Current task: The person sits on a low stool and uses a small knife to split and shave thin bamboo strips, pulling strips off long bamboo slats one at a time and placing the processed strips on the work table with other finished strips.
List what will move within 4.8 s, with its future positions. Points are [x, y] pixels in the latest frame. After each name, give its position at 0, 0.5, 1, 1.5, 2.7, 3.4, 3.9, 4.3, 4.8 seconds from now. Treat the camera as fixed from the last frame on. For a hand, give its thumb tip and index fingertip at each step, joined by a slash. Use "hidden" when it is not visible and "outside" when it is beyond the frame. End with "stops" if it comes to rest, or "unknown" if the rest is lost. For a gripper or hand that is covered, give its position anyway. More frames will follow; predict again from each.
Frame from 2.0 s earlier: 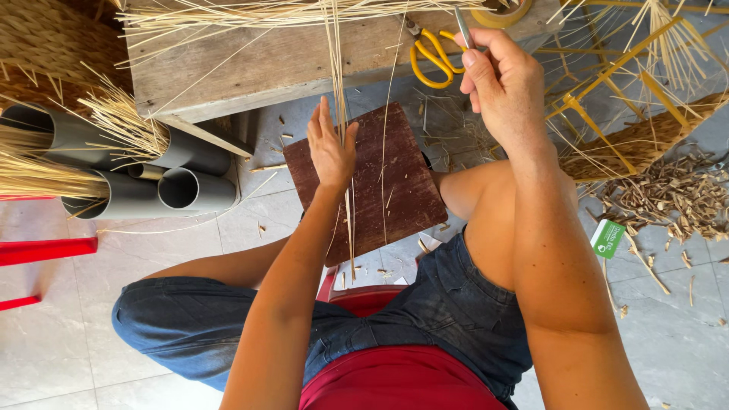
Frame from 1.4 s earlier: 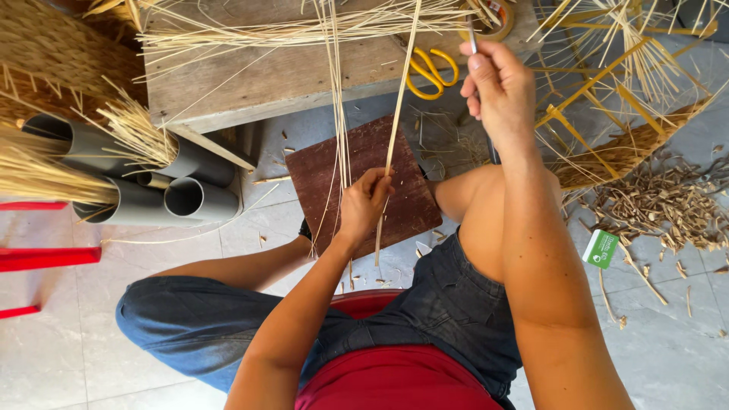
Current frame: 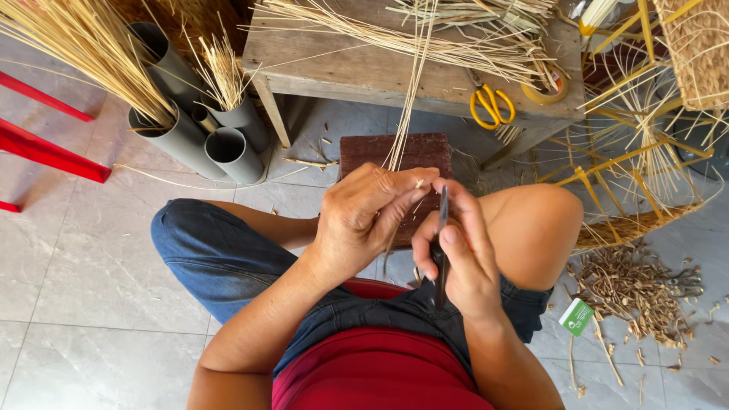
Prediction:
small black-handled knife: [441, 245] [442, 254] [442, 256] [439, 259] [434, 262] [446, 265] [442, 263] stops
long pale bamboo strip: [410, 199] [424, 200] [427, 202] [426, 205] [423, 207] [429, 216] [424, 213] [433, 214] [433, 215]
left hand: [420, 193]/[427, 170] [425, 210]/[428, 188] [429, 212]/[430, 191] [422, 214]/[430, 193] [419, 215]/[425, 193] [427, 224]/[434, 209] stops
right hand: [454, 233]/[442, 190] [451, 237]/[439, 195] [452, 238]/[441, 197] [449, 241]/[439, 202] [440, 239]/[434, 202] [453, 241]/[439, 213] [449, 239]/[435, 205] [448, 240]/[442, 211] [451, 238]/[440, 212]

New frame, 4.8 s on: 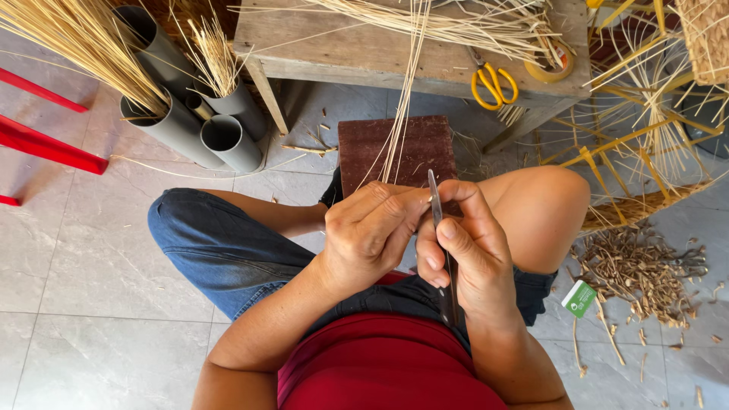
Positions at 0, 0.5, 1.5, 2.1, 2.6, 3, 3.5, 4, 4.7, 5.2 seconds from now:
small black-handled knife: [442, 245] [433, 247] [433, 238] [401, 258] [409, 254] [392, 260] [406, 239] [401, 266] [425, 170] [399, 161]
long pale bamboo strip: [428, 199] [415, 197] [418, 197] [405, 183] [403, 165] [350, 135] [397, 141] [338, 142] [336, 86] [319, 73]
left hand: [421, 204]/[426, 189] [414, 202]/[412, 190] [418, 202]/[406, 189] [392, 180]/[380, 182] [400, 178]/[403, 166] [333, 37]/[332, 44] [398, 157]/[394, 158] [294, 17]/[311, 38] [330, 35]/[334, 30] [304, 26]/[306, 19]
right hand: [449, 223]/[437, 196] [437, 225]/[423, 195] [440, 212]/[432, 200] [383, 204]/[375, 194] [391, 209]/[384, 196] [366, 223]/[362, 218] [381, 198]/[379, 193] [379, 238]/[376, 235] [411, 143]/[409, 149] [386, 134]/[377, 134]

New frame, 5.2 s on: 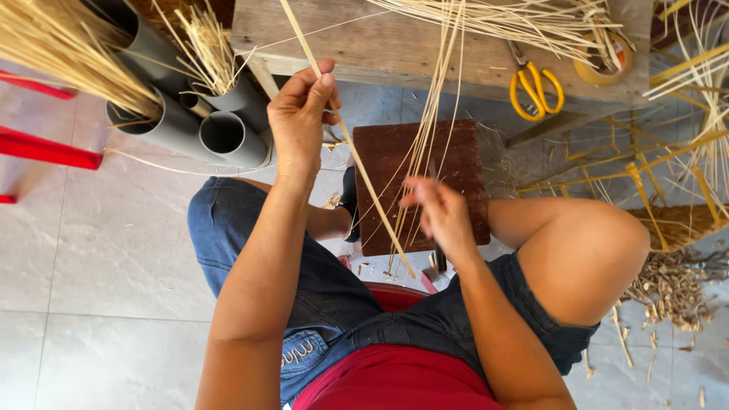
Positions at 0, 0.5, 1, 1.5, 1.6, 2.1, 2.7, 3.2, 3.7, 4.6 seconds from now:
small black-handled knife: [436, 228] [469, 214] [521, 192] [484, 198] [480, 197] [467, 203] [460, 203] [462, 200] [459, 199] [424, 201]
long pale bamboo strip: [345, 134] [353, 156] [485, 191] [458, 152] [461, 152] [456, 152] [453, 155] [457, 159] [454, 157] [430, 149]
left hand: [328, 78]/[330, 65] [312, 73]/[277, 46] [485, 203]/[492, 180] [453, 164]/[464, 134] [455, 168]/[465, 139] [453, 161]/[456, 143] [453, 162]/[453, 148] [451, 164]/[454, 156] [444, 162]/[443, 149] [427, 176]/[429, 126]
right hand: [422, 194]/[410, 191] [457, 280]/[454, 281] [494, 187]/[502, 184] [501, 172]/[486, 136] [497, 173]/[483, 138] [484, 178]/[467, 145] [476, 178]/[464, 153] [475, 174]/[466, 160] [471, 172]/[463, 155] [424, 171]/[416, 165]

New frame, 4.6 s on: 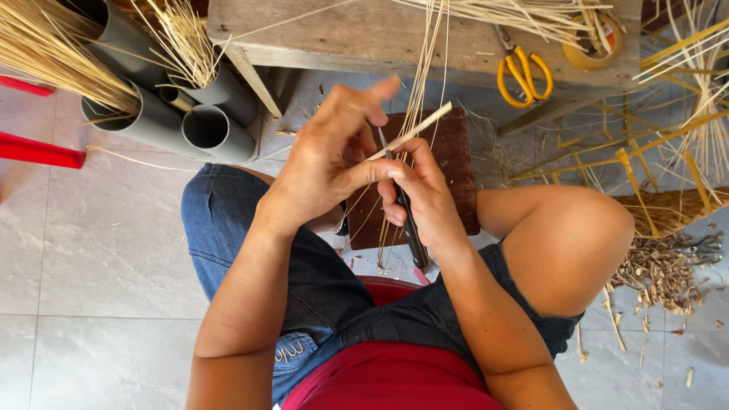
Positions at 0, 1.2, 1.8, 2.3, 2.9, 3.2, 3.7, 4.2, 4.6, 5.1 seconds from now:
small black-handled knife: [400, 194] [408, 210] [378, 223] [399, 221] [404, 228] [378, 240] [416, 198] [436, 205] [466, 201] [428, 193]
long pale bamboo strip: [401, 139] [430, 95] [350, 105] [387, 108] [417, 110] [367, 103] [393, 125] [409, 121] hidden hidden
bunch of thin bamboo strips: [421, 77] [421, 77] [421, 77] [421, 77] [421, 77] [421, 77] [421, 77] [421, 77] [421, 77] [490, 107]
left hand: [396, 168]/[395, 114] [424, 113]/[423, 109] [348, 23]/[342, 52] [355, 50]/[343, 44] [408, 132]/[409, 131] [369, 64]/[379, 72] [396, 130]/[403, 125] [410, 144]/[414, 139] [417, 145]/[402, 129] [439, 146]/[445, 153]
right hand: [398, 162]/[391, 156] [393, 159]/[389, 157] [362, 185]/[357, 182] [385, 187]/[378, 184] [384, 184]/[379, 179] [360, 202]/[352, 200] [399, 168]/[395, 170] [422, 172]/[422, 178] [460, 163]/[470, 150] [422, 190]/[419, 177]

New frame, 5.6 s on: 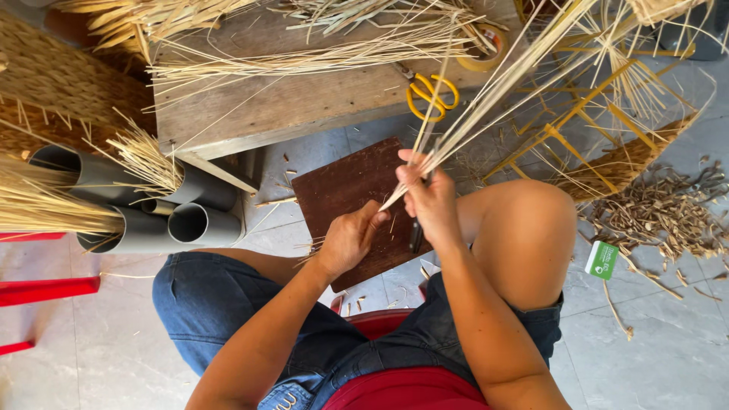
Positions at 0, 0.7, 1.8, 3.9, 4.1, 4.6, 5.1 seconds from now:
small black-handled knife: [424, 199] [491, 74] [471, 112] hidden hidden [349, 145] [330, 108]
bunch of thin bamboo strips: [461, 131] [312, 52] [317, 57] stops
left hand: [382, 214]/[376, 216] [256, 48]/[260, 50] [312, 209]/[311, 184] [250, 248]/[226, 235] [219, 229]/[198, 214] [253, 317]/[252, 318] [273, 216]/[277, 222]
right hand: [402, 171]/[400, 160] [461, 52]/[454, 43] [464, 74]/[453, 71] unknown

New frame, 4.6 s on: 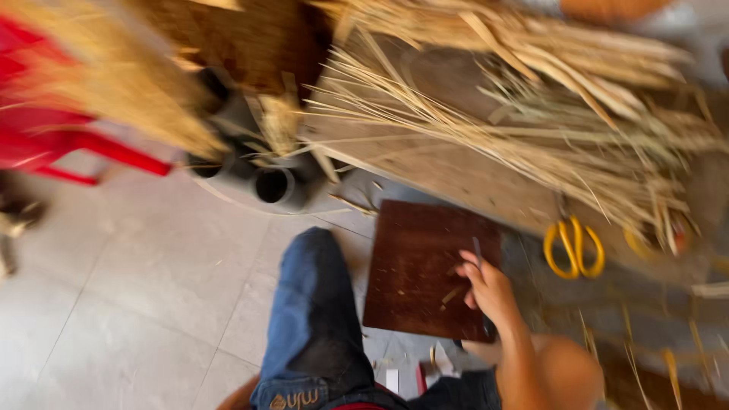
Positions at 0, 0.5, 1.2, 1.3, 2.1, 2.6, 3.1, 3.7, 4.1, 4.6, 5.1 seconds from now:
small black-handled knife: [482, 285] [482, 222] [477, 248] [490, 273] [535, 372] [541, 380] outside outside outside outside outside
long flat bamboo strip: hidden hidden hidden hidden [614, 93] [679, 103] [707, 293] outside outside outside outside
left hand: [291, 364]/[288, 358] [358, 265]/[356, 270] [302, 253]/[305, 255] [294, 234]/[298, 233] [510, 132]/[508, 130] [628, 90]/[633, 88] [638, 326]/[646, 322] outside outside outside outside
right hand: [470, 267]/[464, 254] [474, 213]/[465, 206] [472, 233]/[461, 226] [492, 254]/[473, 244] [542, 353]/[513, 326] [551, 359]/[519, 331] [536, 407]/[516, 377] outside outside outside outside

